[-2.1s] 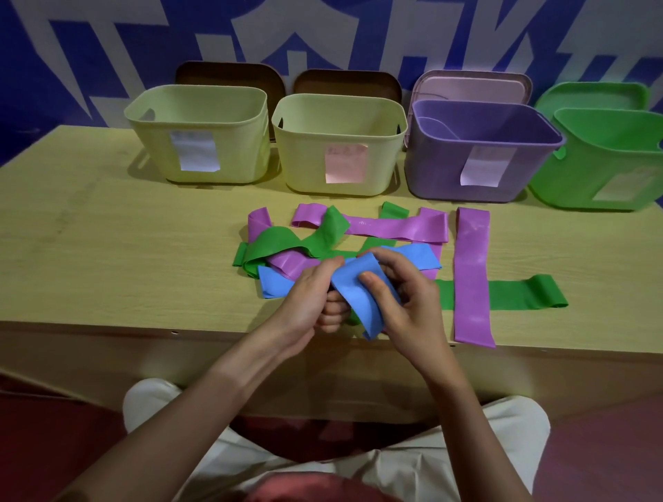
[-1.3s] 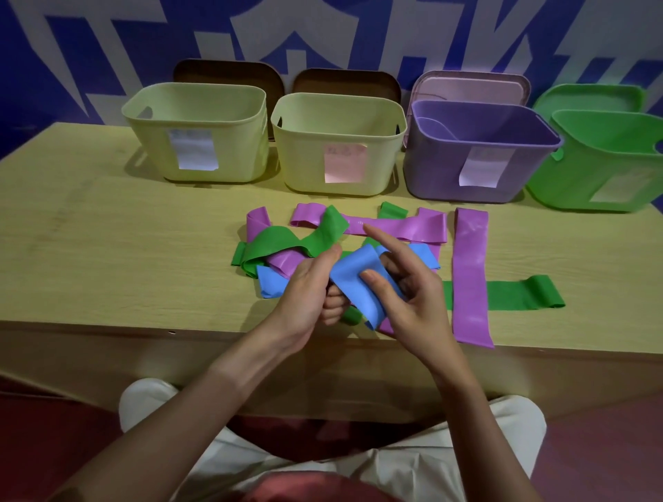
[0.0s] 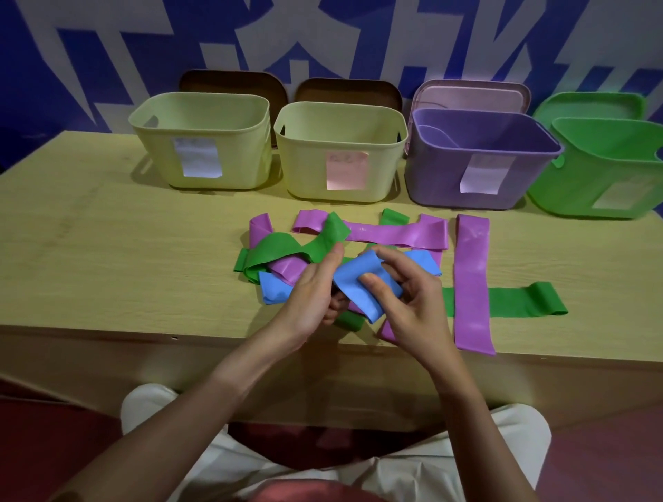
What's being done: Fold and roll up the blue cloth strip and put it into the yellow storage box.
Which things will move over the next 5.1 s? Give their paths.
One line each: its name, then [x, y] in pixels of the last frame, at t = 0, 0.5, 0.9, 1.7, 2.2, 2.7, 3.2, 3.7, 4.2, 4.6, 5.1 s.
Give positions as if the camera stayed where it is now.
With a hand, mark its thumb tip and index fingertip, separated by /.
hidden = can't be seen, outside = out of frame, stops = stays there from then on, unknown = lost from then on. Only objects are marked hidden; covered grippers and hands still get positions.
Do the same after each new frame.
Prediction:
blue cloth strip: [363, 279] [360, 275] [359, 281] [361, 276] [346, 287] [327, 288] [292, 278] [269, 201] [222, 89] [237, 134] [245, 155]
left hand: [341, 244]/[340, 284] [332, 246]/[332, 283] [346, 256]/[331, 299] [344, 254]/[339, 296] [339, 270]/[316, 298] [315, 277]/[333, 306] [282, 283]/[298, 290] [269, 216]/[266, 204] [227, 100]/[219, 96] [235, 142]/[235, 133] [249, 161]/[238, 156]
right hand: [361, 274]/[368, 249] [368, 277]/[371, 246] [368, 278]/[369, 247] [368, 280]/[368, 248] [353, 291]/[352, 267] [337, 288]/[330, 272] [302, 281]/[291, 263] [295, 191]/[292, 170] [261, 118]/[262, 97] [250, 122]/[257, 116] [254, 125]/[256, 116]

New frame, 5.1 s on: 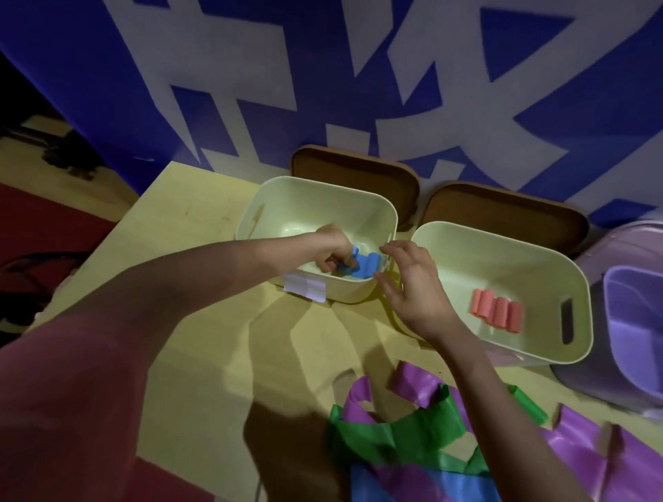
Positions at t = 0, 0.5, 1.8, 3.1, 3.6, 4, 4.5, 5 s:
blue cloth strip: [451, 486] [451, 486] [451, 486] outside [445, 478] outside outside [348, 459]
purple cloth strip: [404, 480] [404, 480] [404, 480] [395, 477] outside [479, 430] [463, 432] [463, 432]
left hand: [354, 265]/[343, 258] [365, 271]/[345, 256] [419, 401]/[417, 396] outside/[369, 491] [427, 465]/[420, 460] [537, 500]/outside [557, 501]/outside [313, 371]/[321, 417]
right hand: [376, 272]/[379, 248] [377, 271]/[379, 246] [452, 439]/[451, 438] outside outside/[466, 501] [548, 454]/[525, 435] outside outside

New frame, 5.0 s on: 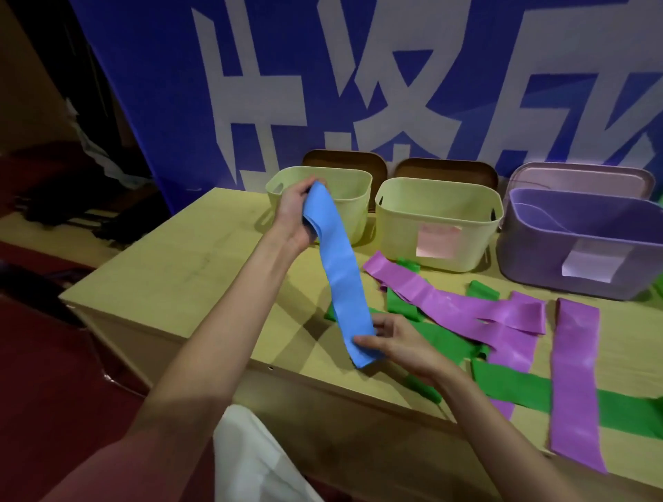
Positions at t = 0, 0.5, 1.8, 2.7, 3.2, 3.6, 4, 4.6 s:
blue cloth strip: [342, 274] [310, 289] [290, 299] [291, 300] [291, 300] [291, 298] stops
left hand: [317, 179]/[322, 189] [279, 251]/[281, 244] [307, 353]/[305, 350] [287, 364]/[302, 353] [290, 370]/[297, 350] [293, 371]/[294, 341] [303, 346]/[294, 334] [298, 332]/[299, 333]
right hand: [354, 341]/[348, 333] [332, 327]/[331, 325] [326, 351]/[318, 341] [339, 358]/[322, 342] [344, 363]/[321, 338] [342, 358]/[320, 339] [339, 351]/[320, 337] [313, 343]/[315, 336]

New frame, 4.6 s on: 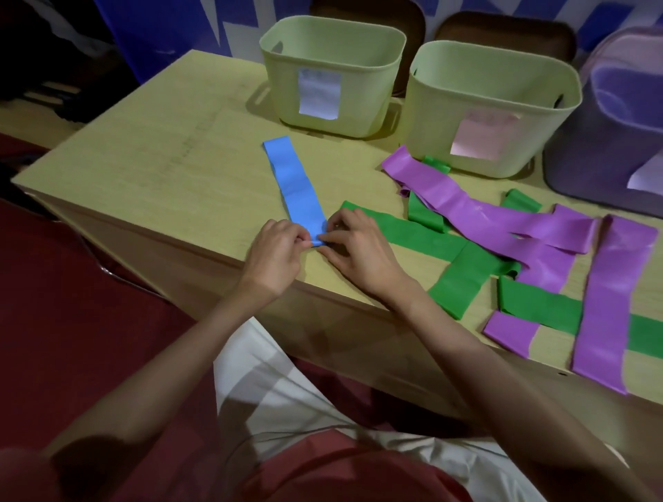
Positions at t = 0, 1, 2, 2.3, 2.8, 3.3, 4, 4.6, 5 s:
blue cloth strip: [296, 190] [389, 261] [420, 260] [426, 274] [429, 285] [427, 282] [437, 295] [447, 292] [451, 280]
left hand: [304, 238]/[304, 239] [390, 228]/[394, 231] [412, 216]/[412, 229] [417, 200]/[418, 221] [421, 214]/[414, 250] [421, 211]/[418, 250] [431, 226]/[424, 255] [442, 226]/[427, 263] [440, 219]/[436, 255]
right hand: [321, 251]/[323, 244] [412, 236]/[408, 236] [442, 229]/[452, 222] [446, 220]/[466, 210] [442, 229]/[462, 239] [444, 238]/[454, 243] [456, 252]/[448, 261] [472, 253]/[462, 251] [469, 246]/[454, 247]

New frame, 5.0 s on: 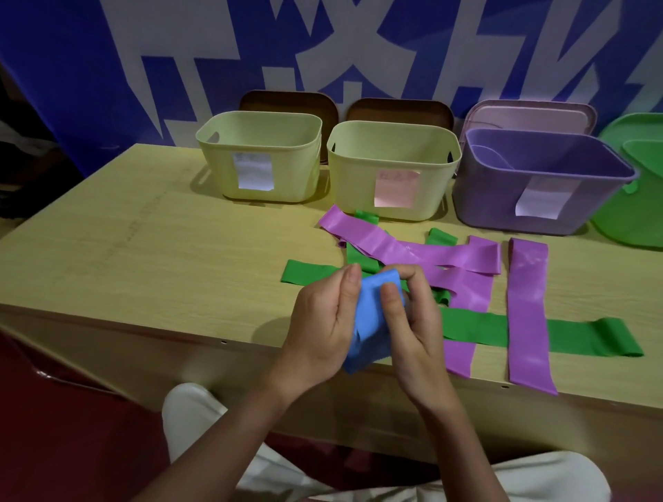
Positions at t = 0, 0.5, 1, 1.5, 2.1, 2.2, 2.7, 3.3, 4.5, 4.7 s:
blue cloth strip: [371, 316] [372, 308] [375, 318] [373, 312] [381, 320] [382, 322] [394, 333] [399, 339] [397, 337] [391, 326]
left hand: [352, 264]/[355, 295] [354, 248]/[355, 290] [356, 269]/[360, 305] [354, 251]/[362, 296] [368, 261]/[365, 304] [362, 256]/[368, 301] [377, 267]/[372, 309] [372, 262]/[387, 302] [368, 279]/[366, 319] [357, 275]/[363, 313]
right hand: [379, 283]/[370, 286] [376, 275]/[389, 279] [387, 281]/[383, 286] [375, 281]/[384, 269] [388, 290]/[390, 284] [377, 289]/[390, 278] [391, 298]/[404, 297] [393, 298]/[399, 294] [391, 306]/[403, 305] [393, 308]/[398, 278]

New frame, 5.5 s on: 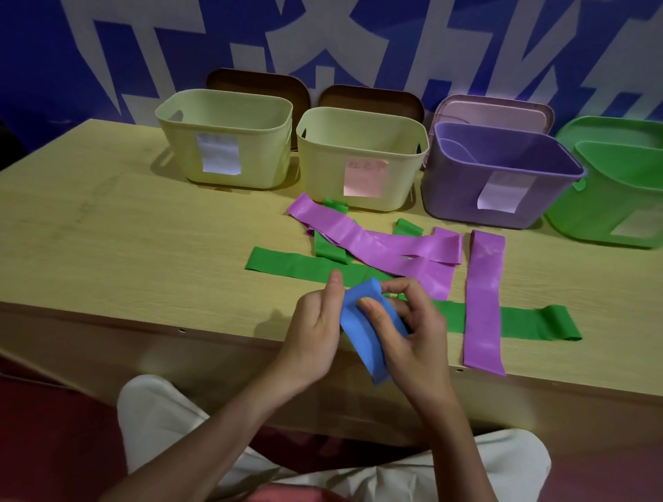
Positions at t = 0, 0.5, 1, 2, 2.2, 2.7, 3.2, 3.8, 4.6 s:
blue cloth strip: [364, 325] [364, 325] [360, 328] [359, 318] [358, 314] [357, 321] [357, 306] stops
left hand: [342, 265]/[339, 317] [351, 285]/[341, 315] [340, 265]/[327, 314] [342, 255]/[332, 302] [335, 253]/[334, 296] [337, 259]/[328, 312] [334, 252]/[331, 293] [337, 259]/[334, 312] [347, 261]/[335, 301]
right hand: [363, 301]/[371, 294] [365, 299]/[371, 297] [361, 297]/[364, 286] [363, 296]/[361, 281] [361, 297]/[367, 256] [357, 297]/[361, 294] [362, 295]/[366, 256] [357, 295]/[364, 283] [357, 294]/[359, 283]

